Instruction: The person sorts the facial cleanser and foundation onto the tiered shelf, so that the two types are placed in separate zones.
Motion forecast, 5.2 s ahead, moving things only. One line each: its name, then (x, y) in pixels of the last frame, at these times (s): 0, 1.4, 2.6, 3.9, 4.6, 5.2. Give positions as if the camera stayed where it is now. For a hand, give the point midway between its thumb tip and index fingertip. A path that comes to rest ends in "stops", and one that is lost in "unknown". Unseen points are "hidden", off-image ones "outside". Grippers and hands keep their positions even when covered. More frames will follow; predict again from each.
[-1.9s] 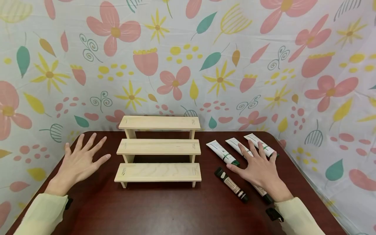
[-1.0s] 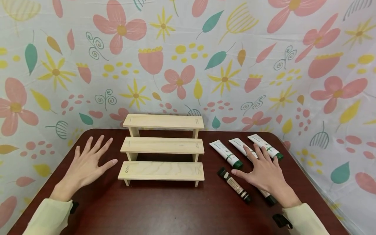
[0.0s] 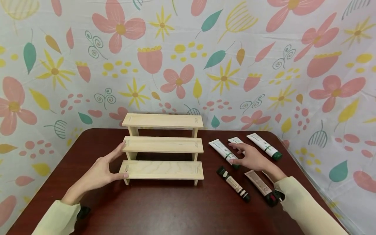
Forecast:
white cleanser tube with green cap: (224, 153) (223, 153) (223, 153) (223, 148) (224, 137) (221, 131)
right hand: (236, 152) (234, 152) (232, 154) (234, 151) (233, 142) (230, 136)

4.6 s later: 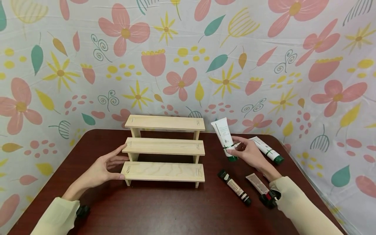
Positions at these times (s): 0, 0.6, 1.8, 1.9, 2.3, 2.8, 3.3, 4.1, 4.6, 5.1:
white cleanser tube with green cap: (226, 140) (223, 133) (203, 116) (200, 115) (189, 109) (176, 105) (163, 102) (148, 100) (144, 101) (144, 102)
left hand: (132, 160) (132, 160) (132, 160) (132, 160) (132, 160) (132, 160) (131, 160) (131, 158) (130, 145) (130, 141)
right hand: (235, 145) (232, 138) (209, 121) (206, 120) (195, 116) (181, 110) (170, 107) (155, 104) (152, 105) (151, 106)

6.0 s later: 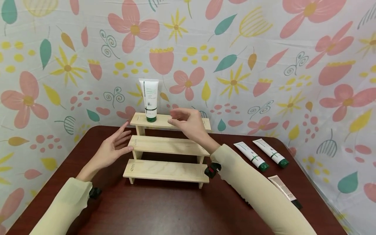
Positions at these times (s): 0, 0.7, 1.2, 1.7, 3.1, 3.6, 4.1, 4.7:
right hand: (175, 116) (205, 133) (224, 139) (242, 140) (264, 153) (260, 153) (258, 155) (256, 154)

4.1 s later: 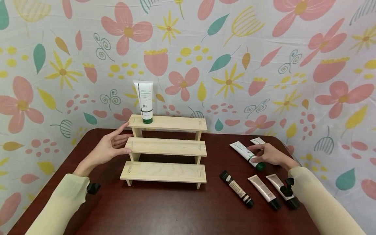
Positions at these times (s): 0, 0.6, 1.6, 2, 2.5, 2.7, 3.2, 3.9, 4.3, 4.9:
white cleanser tube with green cap: (247, 155) (244, 156) (242, 156) (241, 155) (241, 150) (239, 147) (233, 131) (215, 113) (199, 109) (179, 104)
left hand: (136, 136) (136, 136) (135, 136) (133, 139) (136, 148) (136, 153) (136, 156) stops
right hand: (256, 154) (253, 153) (251, 156) (251, 156) (250, 150) (249, 148) (243, 133) (223, 117) (206, 115) (184, 109)

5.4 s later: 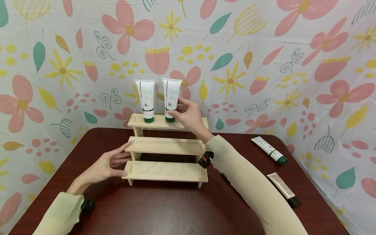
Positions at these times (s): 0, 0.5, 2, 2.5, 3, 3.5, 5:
right hand: (177, 105) (175, 105) (176, 107) (194, 108) (234, 119) (262, 135) (271, 152)

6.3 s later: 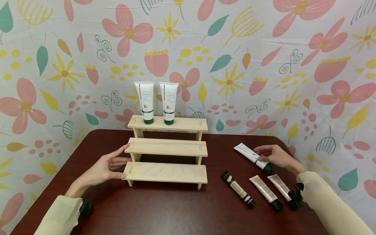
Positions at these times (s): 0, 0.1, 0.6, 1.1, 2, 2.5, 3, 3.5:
white cleanser tube with green cap: (253, 157) (253, 157) (252, 157) (250, 157) (248, 155) (239, 150) (229, 144) (225, 131)
right hand: (262, 154) (262, 154) (261, 155) (259, 157) (258, 156) (249, 152) (239, 147) (234, 134)

